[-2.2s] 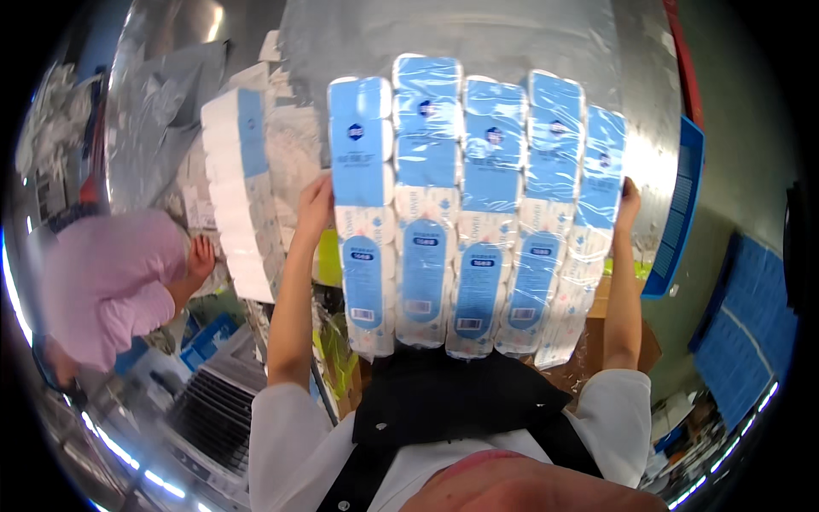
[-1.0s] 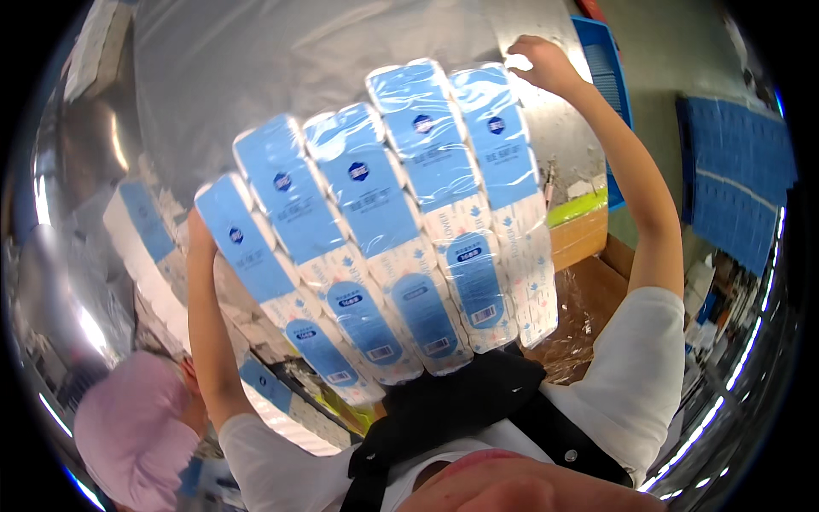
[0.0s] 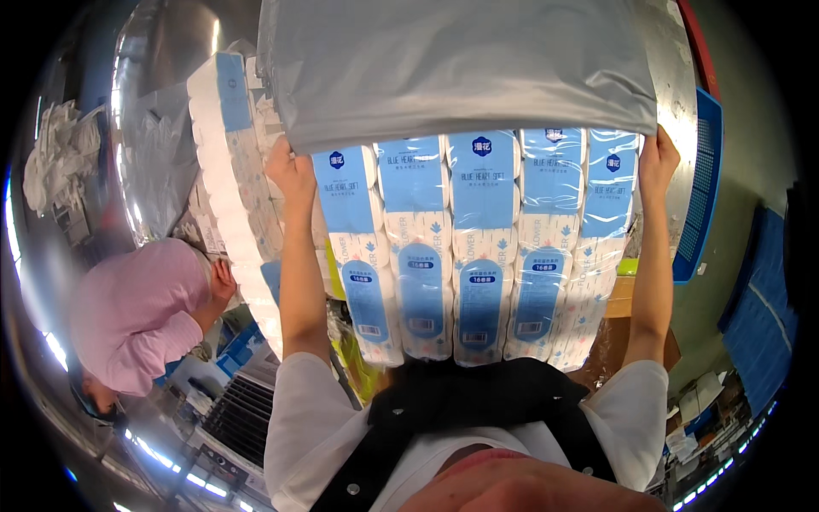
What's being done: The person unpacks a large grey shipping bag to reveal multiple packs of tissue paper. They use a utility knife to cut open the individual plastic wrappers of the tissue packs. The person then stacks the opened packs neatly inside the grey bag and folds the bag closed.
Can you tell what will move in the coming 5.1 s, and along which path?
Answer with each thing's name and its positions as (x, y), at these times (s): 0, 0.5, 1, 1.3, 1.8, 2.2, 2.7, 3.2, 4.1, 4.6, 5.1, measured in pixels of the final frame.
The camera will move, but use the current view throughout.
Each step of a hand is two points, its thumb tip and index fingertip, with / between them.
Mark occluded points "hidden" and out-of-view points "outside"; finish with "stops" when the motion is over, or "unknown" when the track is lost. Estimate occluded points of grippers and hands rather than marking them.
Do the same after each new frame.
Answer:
bunch of five blue and white tissue packs: (479, 230) (479, 230) (479, 230) (479, 230) (457, 267) (459, 267) (471, 308) (465, 289) hidden hidden hidden
large grey plastic shipping bag: (461, 64) (473, 80) (479, 114) (466, 153) (461, 161) (440, 173) (457, 204) (475, 166) (471, 119) hidden (485, 86)
left hand: (302, 137)/(302, 140) (335, 134)/(331, 129) (348, 197)/(344, 195) (344, 254)/(340, 251) (324, 236)/(330, 232) (305, 242)/(312, 239) (335, 277)/(339, 273) (338, 258)/(343, 253) (26, 234)/(37, 243) unknown
right hand: (644, 122)/(640, 119) (631, 123)/(631, 115) (630, 158)/(633, 154) (603, 227)/(606, 225) (610, 196)/(613, 191) (597, 208)/(594, 206) (580, 285)/(582, 279) (593, 271)/(593, 263) unknown

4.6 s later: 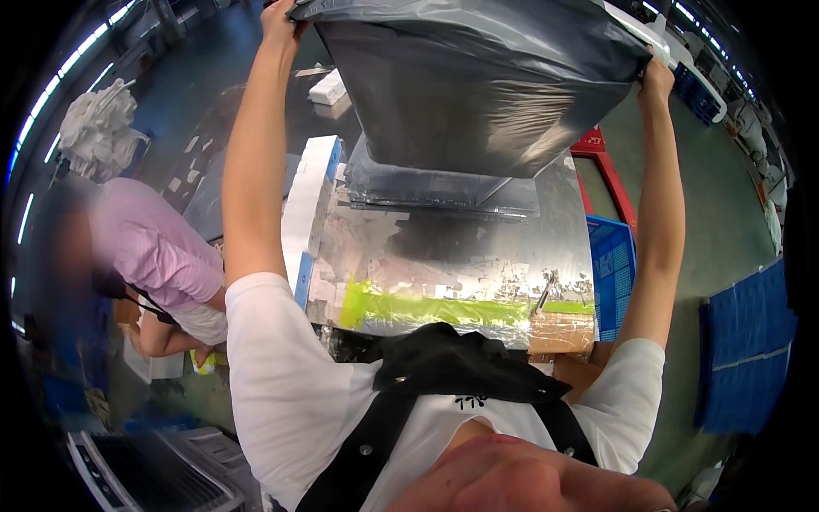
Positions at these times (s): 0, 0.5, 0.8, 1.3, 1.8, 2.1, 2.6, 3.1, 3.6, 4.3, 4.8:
large grey plastic shipping bag: (467, 83) (457, 215) (454, 251) (448, 243) (451, 242) (448, 262) (443, 281) (438, 286) (452, 271) (448, 273) (447, 264)
left hand: outside (343, 247)/(345, 253) (347, 300)/(343, 299) (353, 264)/(360, 260) (368, 274)/(366, 265) (365, 273)/(368, 271) (346, 293)/(338, 284) (339, 290)/(334, 289) (337, 276)/(358, 263) (342, 288)/(347, 285) (332, 269)/(341, 268)
right hand: (648, 49)/(640, 56) (567, 254)/(566, 266) (549, 307)/(553, 309) (543, 274)/(530, 270) (522, 287)/(523, 284) (517, 288)/(514, 288) (444, 319)/(445, 318) (487, 368)/(487, 361) (555, 316)/(547, 301) (547, 303)/(544, 300) (559, 296)/(555, 290)

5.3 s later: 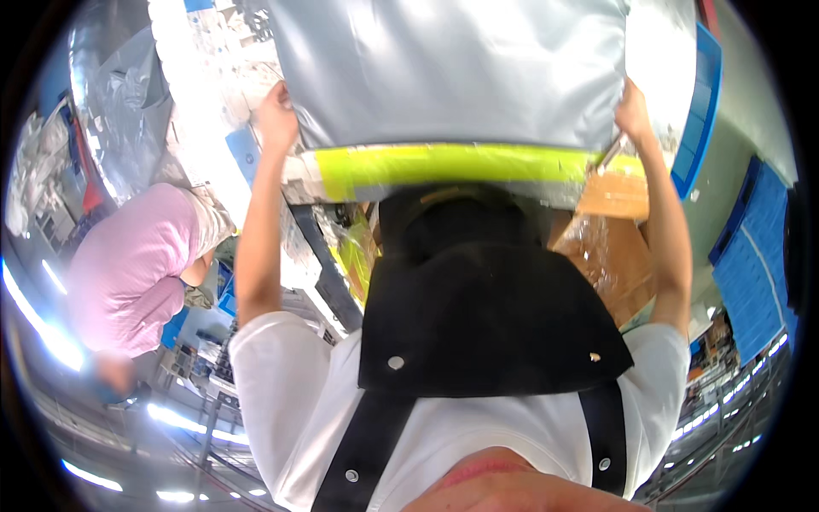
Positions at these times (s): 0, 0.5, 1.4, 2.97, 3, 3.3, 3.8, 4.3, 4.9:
large grey plastic shipping bag: (450, 67) outside hidden hidden hidden hidden hidden hidden hidden
blue and white tissue pack: (192, 61) (192, 61) (192, 61) (421, 103) (420, 106) (410, 114) (439, 129) (494, 141) (495, 150)
blue and white tissue pack: (275, 224) (275, 224) (275, 224) (237, 158) (239, 156) (233, 162) (332, 139) (379, 138) (379, 138)
right hand: (605, 92)/(606, 70) (607, 72)/(595, 63) unknown

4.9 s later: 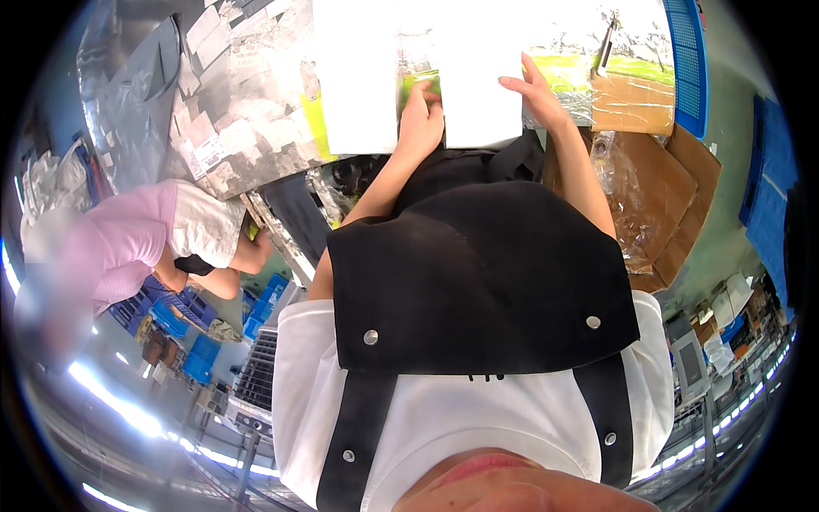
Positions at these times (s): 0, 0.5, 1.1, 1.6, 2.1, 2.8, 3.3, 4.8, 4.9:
blue and white tissue pack: (480, 58) (459, 32) stops
utility knife: (605, 45) (605, 45) (599, 45) (495, 84) (379, 81) (388, 115) (368, 98) (432, 30) (432, 30)
left hand: (434, 103)/(429, 88) (395, 104)/(324, 84) (376, 103)/(315, 97) (345, 121)/(344, 113) (353, 119)/(360, 117) (363, 122)/(355, 127) (388, 112)/(379, 120) (358, 110)/(369, 94) (358, 111)/(365, 97)
right hand: (503, 77)/(511, 51) (621, 58)/(643, 63) (599, 44)/(605, 55) (505, 73)/(506, 77) (383, 56)/(389, 77) (413, 117)/(417, 106) (399, 105)/(387, 88) (379, 86)/(392, 40) (378, 91)/(380, 48)

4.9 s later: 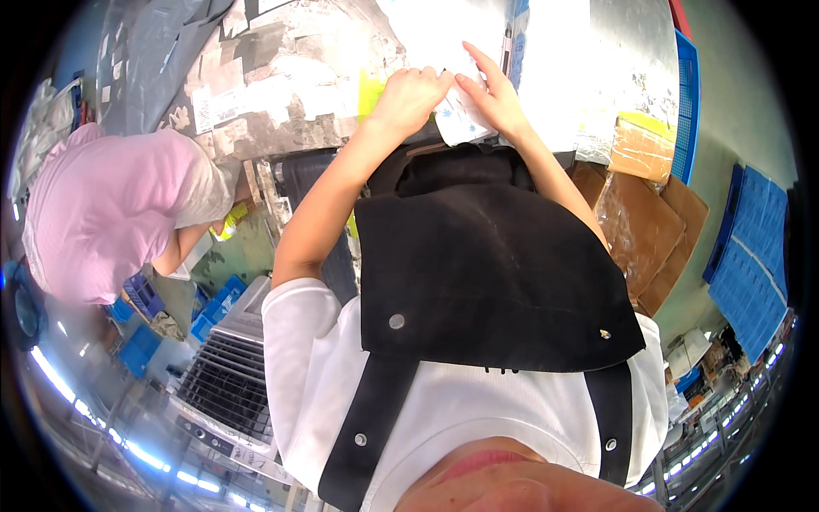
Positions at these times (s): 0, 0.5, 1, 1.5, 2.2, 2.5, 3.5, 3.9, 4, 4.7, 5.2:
blue and white tissue pack: (445, 49) (431, 48) (426, 46) (387, 31) (383, 19) (399, 31) (408, 25) (408, 25) (408, 25) (408, 25) (415, 31)
white tissue roll: hidden hidden hidden hidden (447, 85) (463, 59) (453, 120) (461, 121) (464, 124) (707, 109) hidden
left hand: (424, 97)/(438, 85) (428, 108)/(422, 104) (428, 111)/(423, 105) (424, 123)/(428, 121) (416, 86)/(425, 68) (418, 92)/(427, 60) (468, 154)/(410, 75) (461, 159)/(424, 77) (463, 160)/(428, 74) (407, 106)/(412, 89) (376, 134)/(379, 119)
right hand: (458, 82)/(468, 47) (466, 72)/(466, 48) (437, 99)/(446, 72) (444, 113)/(456, 80) (450, 101)/(456, 78) (489, 58)/(495, 44) (483, 143)/(490, 123) (505, 120)/(507, 111) (509, 123)/(510, 106) (677, 128)/(657, 106) (451, 97)/(461, 46)

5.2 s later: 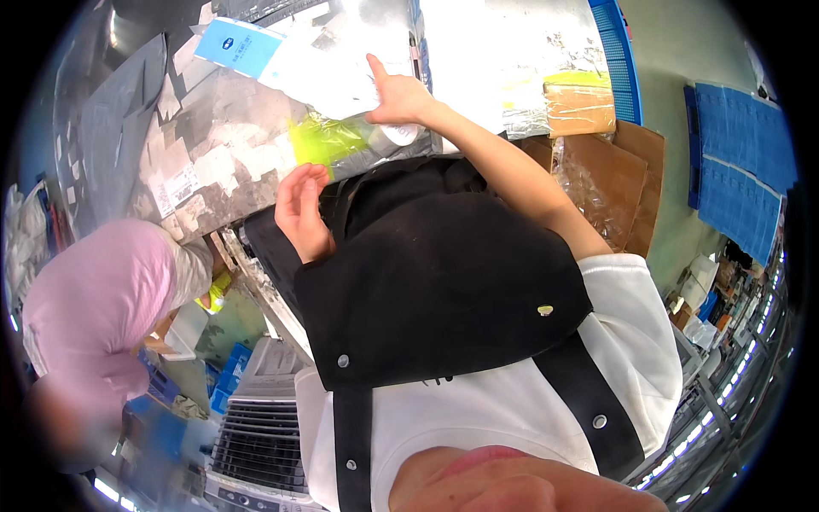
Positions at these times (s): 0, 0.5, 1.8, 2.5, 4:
blue and white tissue pack: (461, 54) (461, 54) (461, 54) (461, 54) (332, 19)
blue and white tissue pack: (314, 74) (346, 98) hidden hidden hidden
utility knife: (416, 58) (416, 58) (416, 58) (416, 58) (508, 63)
right hand: (373, 121)/(370, 70) (374, 104)/(361, 103) (492, 62)/(481, 71) (489, 71)/(488, 76) (483, 74)/(506, 57)

